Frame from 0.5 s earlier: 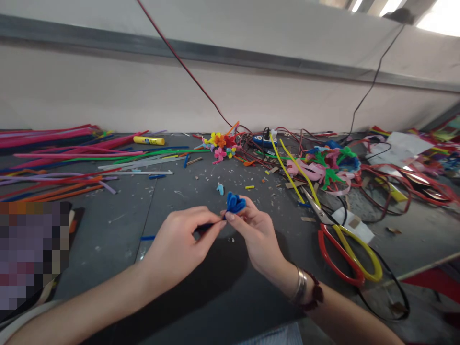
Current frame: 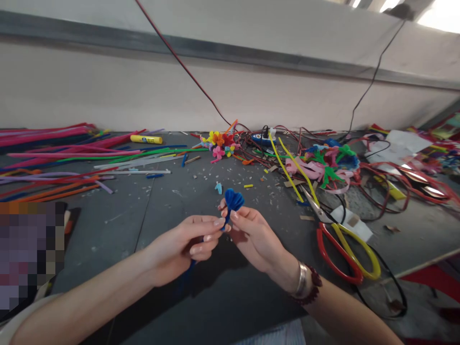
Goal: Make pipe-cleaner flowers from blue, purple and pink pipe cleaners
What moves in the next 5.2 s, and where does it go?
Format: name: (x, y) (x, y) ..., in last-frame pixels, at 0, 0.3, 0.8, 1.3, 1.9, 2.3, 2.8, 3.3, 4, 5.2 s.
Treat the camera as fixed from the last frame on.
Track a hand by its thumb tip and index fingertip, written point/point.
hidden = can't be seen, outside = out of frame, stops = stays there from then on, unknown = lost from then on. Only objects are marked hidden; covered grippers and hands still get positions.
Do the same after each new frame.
blue pipe-cleaner flower: (233, 201) (231, 201) (237, 201) (237, 195) (234, 199) (229, 200) (224, 217) (220, 227) (220, 221) (218, 221)
left hand: (226, 221)/(211, 241) (216, 221)/(213, 232) (228, 220)/(217, 239) (228, 220)/(226, 234) (225, 222)/(234, 219) (212, 208)/(220, 204) (220, 227)/(225, 226) (214, 233)/(219, 236) (216, 229)/(219, 235) (216, 223)/(216, 221)
right hand: (229, 214)/(231, 219) (224, 217)/(224, 217) (229, 211)/(226, 208) (229, 210)/(227, 213) (230, 214)/(227, 215) (236, 210)/(231, 204) (228, 214)/(227, 214) (227, 223)/(225, 225) (228, 218)/(227, 226) (225, 219)/(222, 229)

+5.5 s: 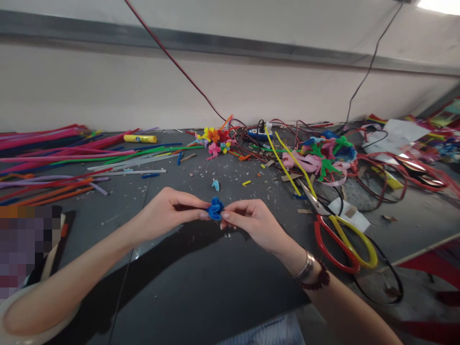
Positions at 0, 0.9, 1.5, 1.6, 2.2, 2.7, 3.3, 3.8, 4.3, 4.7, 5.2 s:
left hand: (208, 217)/(214, 212) (208, 220)/(211, 220) (210, 216)/(212, 214) (210, 218)/(213, 215) (207, 216)/(207, 219) (208, 215)/(212, 213) (213, 215)/(213, 223) (208, 212)/(212, 214) (211, 216)/(218, 211) (215, 218)/(217, 211) (209, 215)/(211, 226)
right hand: (221, 215)/(218, 224) (224, 212)/(222, 227) (223, 216)/(222, 222) (223, 215)/(222, 222) (224, 211)/(223, 225) (222, 215)/(221, 225) (221, 215)/(220, 221) (224, 215)/(216, 203) (225, 215)/(217, 213) (221, 219)/(210, 217) (221, 214)/(212, 218)

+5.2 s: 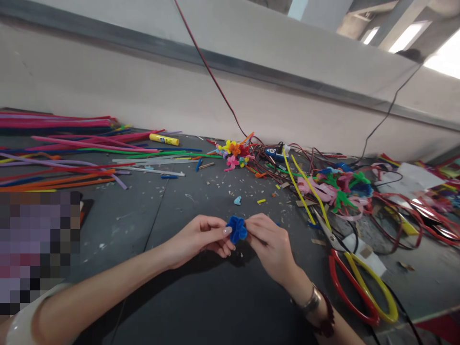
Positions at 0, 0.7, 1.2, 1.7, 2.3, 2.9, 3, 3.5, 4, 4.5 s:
blue pipe-cleaner flower: (236, 230) (236, 233) (237, 231) (238, 230) (240, 229) (243, 226) (242, 227) (242, 228) (244, 241) (242, 226)
left hand: (235, 231)/(234, 242) (230, 228)/(231, 230) (230, 234)/(232, 225) (231, 239)/(234, 227) (232, 237)/(233, 238) (231, 230)/(235, 225) (232, 233)/(236, 233) (231, 233)/(235, 232) (231, 238)/(245, 226) (230, 231)/(238, 229)
right hand: (244, 231)/(234, 234) (244, 234)/(238, 244) (244, 234)/(240, 245) (244, 233)/(239, 242) (245, 231)/(242, 244) (248, 230)/(243, 238) (248, 230)/(242, 236) (245, 231)/(241, 236) (245, 237)/(234, 234) (247, 233)/(248, 217)

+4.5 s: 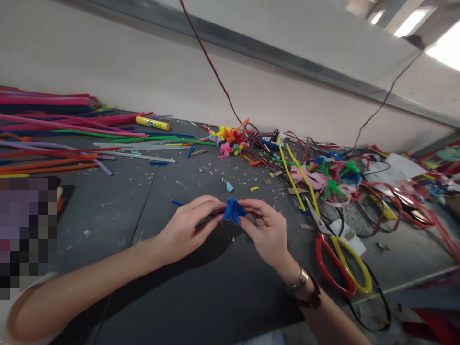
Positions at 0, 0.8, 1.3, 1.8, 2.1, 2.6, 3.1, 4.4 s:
blue pipe-cleaner flower: (233, 212) (229, 215) (227, 217) (228, 217) (230, 225) (225, 211) (228, 215) (237, 236)
left hand: (221, 217)/(229, 214) (221, 218)/(229, 217) (221, 220)/(229, 221) (221, 219)/(226, 219) (223, 224)/(231, 224) (218, 216)/(222, 216) (220, 216)/(224, 217) (227, 233)/(234, 225)
right hand: (239, 219)/(239, 203) (235, 220)/(235, 212) (234, 223)/(232, 219) (237, 221)/(237, 206) (238, 216)/(235, 213) (241, 207)/(237, 218) (232, 225)/(232, 229) (232, 228)/(225, 224)

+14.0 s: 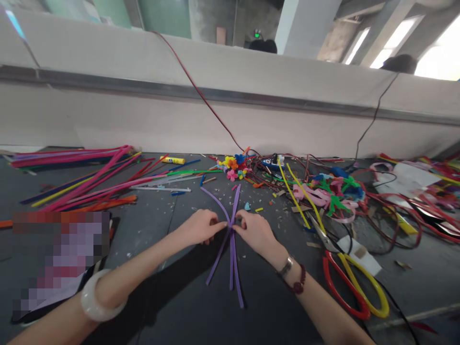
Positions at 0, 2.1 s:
purple pipe cleaner: (225, 238) (202, 211)
right hand: (235, 229)/(236, 226) (246, 228)/(242, 234)

